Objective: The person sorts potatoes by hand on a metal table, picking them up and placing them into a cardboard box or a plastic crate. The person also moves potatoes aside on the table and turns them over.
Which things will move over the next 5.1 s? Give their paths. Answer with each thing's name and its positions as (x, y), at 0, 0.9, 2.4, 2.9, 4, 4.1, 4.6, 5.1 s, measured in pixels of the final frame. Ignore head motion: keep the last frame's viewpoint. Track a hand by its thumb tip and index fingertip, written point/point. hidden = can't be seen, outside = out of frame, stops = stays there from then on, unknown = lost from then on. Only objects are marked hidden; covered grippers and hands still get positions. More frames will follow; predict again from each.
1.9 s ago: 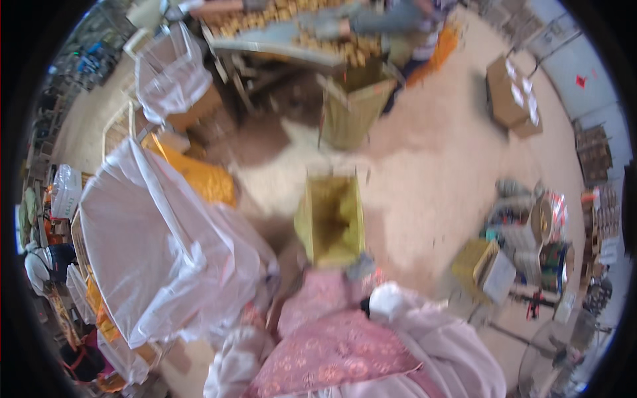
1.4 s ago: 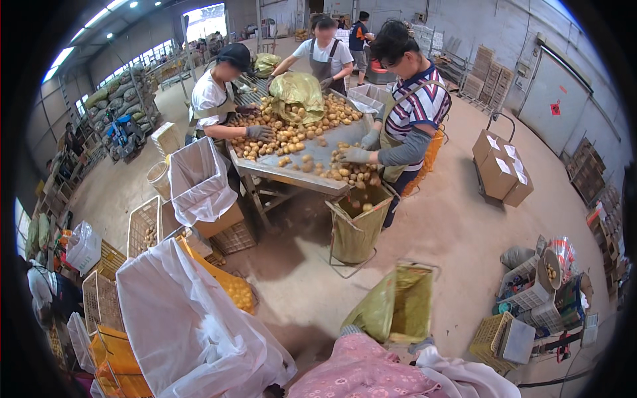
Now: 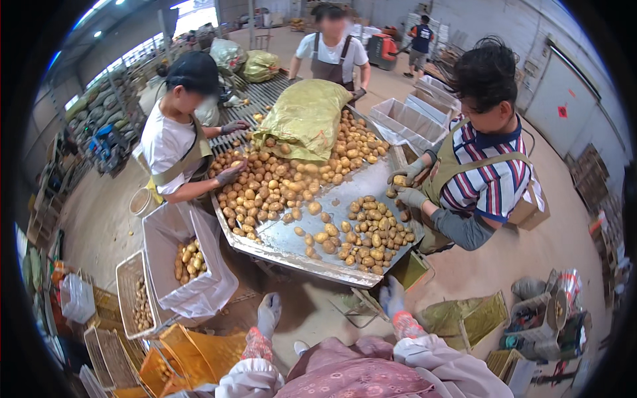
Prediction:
left hand: (275, 294)/(278, 293) (311, 259)/(310, 238) (314, 259)/(314, 246) (313, 252)/(314, 234) (315, 206)/(318, 203) (316, 183)/(318, 178) (318, 205)/(329, 193) (331, 241)/(335, 225)
right hand: (387, 285)/(392, 276) (347, 279)/(344, 274) (349, 269)/(353, 277) (353, 268)/(356, 271) (351, 264)/(357, 259) (351, 263)/(355, 257) (352, 266)/(354, 257) (347, 243)/(346, 236)

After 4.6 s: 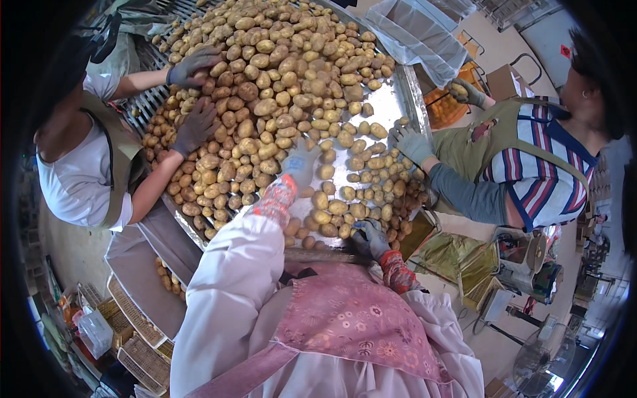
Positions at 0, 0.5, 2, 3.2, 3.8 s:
round yellow potato: hidden hidden hidden (304, 221) (318, 251)
oval yellow potato: hidden hidden hidden (356, 206) (322, 233)
left hand: (306, 167)/(319, 146) (339, 235)/(339, 209) (318, 210)/(312, 187) (293, 187)/(310, 189) (288, 219)/(322, 213)
right hand: (356, 233)/(357, 222) (355, 224)/(349, 207) (364, 216)/(372, 193) (364, 198)/(345, 202) (359, 229)/(349, 215)

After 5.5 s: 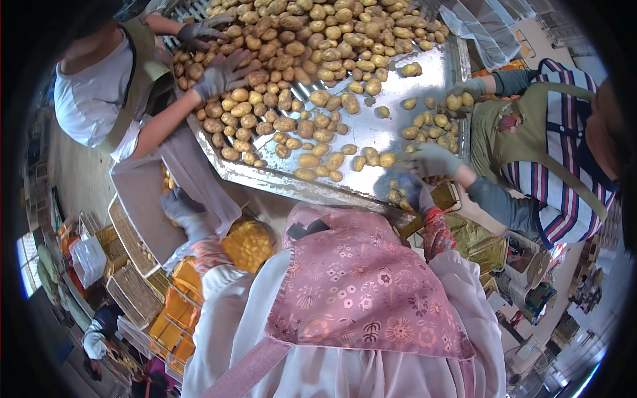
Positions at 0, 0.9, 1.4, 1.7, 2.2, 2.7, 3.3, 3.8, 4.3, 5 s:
left hand: (177, 180)/(167, 185) (322, 86)/(319, 73) (291, 168)/(283, 161) (188, 259)/(177, 246) (278, 181)/(276, 171) (308, 159)/(311, 128) (371, 191)/(381, 187) (334, 131)/(334, 103) (356, 169)/(353, 163) (354, 179)/(360, 161)
right hand: (407, 174)/(400, 171) (396, 192)/(394, 186) (375, 180)/(364, 177) (377, 160)/(371, 154) (374, 197)/(371, 186) (389, 204)/(392, 190) (386, 192)/(388, 180) (375, 186)/(368, 175) (387, 183)/(380, 174) (409, 184)/(407, 180)

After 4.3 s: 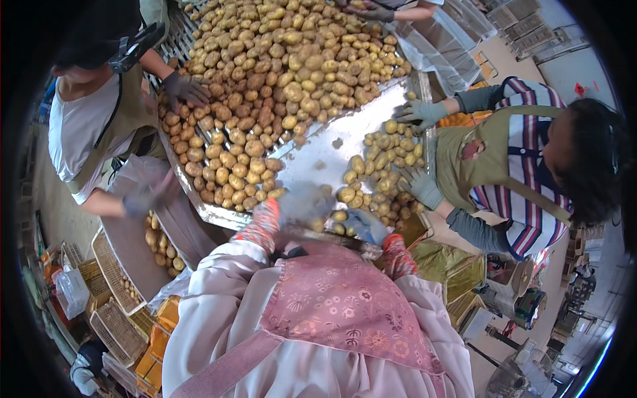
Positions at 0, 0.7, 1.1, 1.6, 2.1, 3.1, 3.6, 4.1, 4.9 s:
left hand: (324, 207)/(321, 201) (323, 216)/(327, 200) (336, 191)/(336, 170) (277, 196)/(273, 179) (302, 169)/(295, 156) (276, 156)/(263, 139) (301, 194)/(291, 164) (286, 191)/(282, 172) (294, 156)/(292, 141)
right hand: (355, 218)/(348, 210) (376, 216)/(374, 213) (376, 228)/(371, 225) (380, 226)/(377, 219) (351, 224)/(348, 210) (364, 229)/(367, 228) (374, 207)/(368, 207) (386, 217)/(378, 218) (345, 218)/(337, 207)

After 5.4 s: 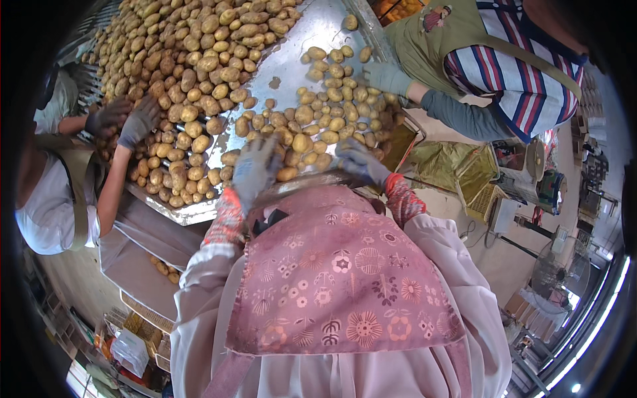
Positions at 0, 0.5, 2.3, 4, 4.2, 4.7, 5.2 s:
oval golden potato: hidden hidden hidden (245, 164) (233, 185) (250, 165) (251, 185)
left hand: (279, 158)/(276, 134) (286, 146)/(285, 133) (287, 163)/(275, 130) (225, 153)/(237, 141) (218, 167)/(232, 164) (226, 157)/(239, 142) (251, 174)/(249, 163)
right hand: (344, 157)/(339, 146) (365, 144)/(356, 139) (350, 150)/(339, 150) (286, 160)/(270, 141) (344, 160)/(332, 147) (335, 161)/(324, 147) (332, 160)/(320, 150)

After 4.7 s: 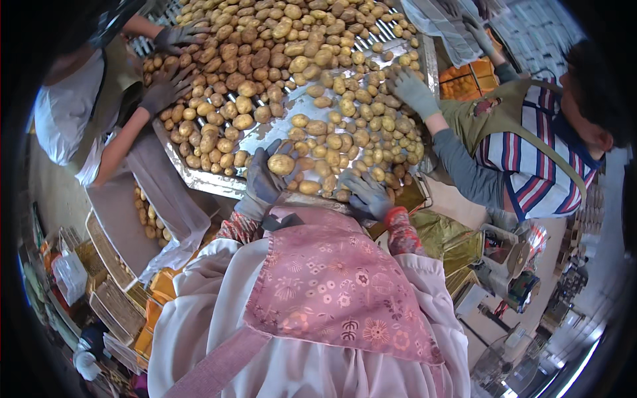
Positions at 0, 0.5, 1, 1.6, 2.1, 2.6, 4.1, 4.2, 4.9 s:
oval golden potato: (282, 164) (274, 183) (309, 168) (247, 201) hidden hidden hidden hidden hidden
brownish potato: hidden hidden hidden hidden hidden hidden hidden (312, 149) (352, 179)
left hand: (264, 146)/(281, 138) (279, 173)/(281, 162) (309, 157)/(315, 144) (243, 179)/(248, 165) (224, 142)/(223, 129) (301, 129)/(298, 115) (319, 140)/(326, 129) (304, 144)/(313, 126) (353, 189)/(352, 168)
right hand: (352, 197)/(348, 181) (351, 195)/(345, 182) (345, 200)/(343, 187) (346, 190)/(339, 178) (352, 179)/(347, 172) (350, 196)/(349, 184) (373, 185)/(367, 182) (360, 186)/(348, 173) (349, 198)/(346, 168)

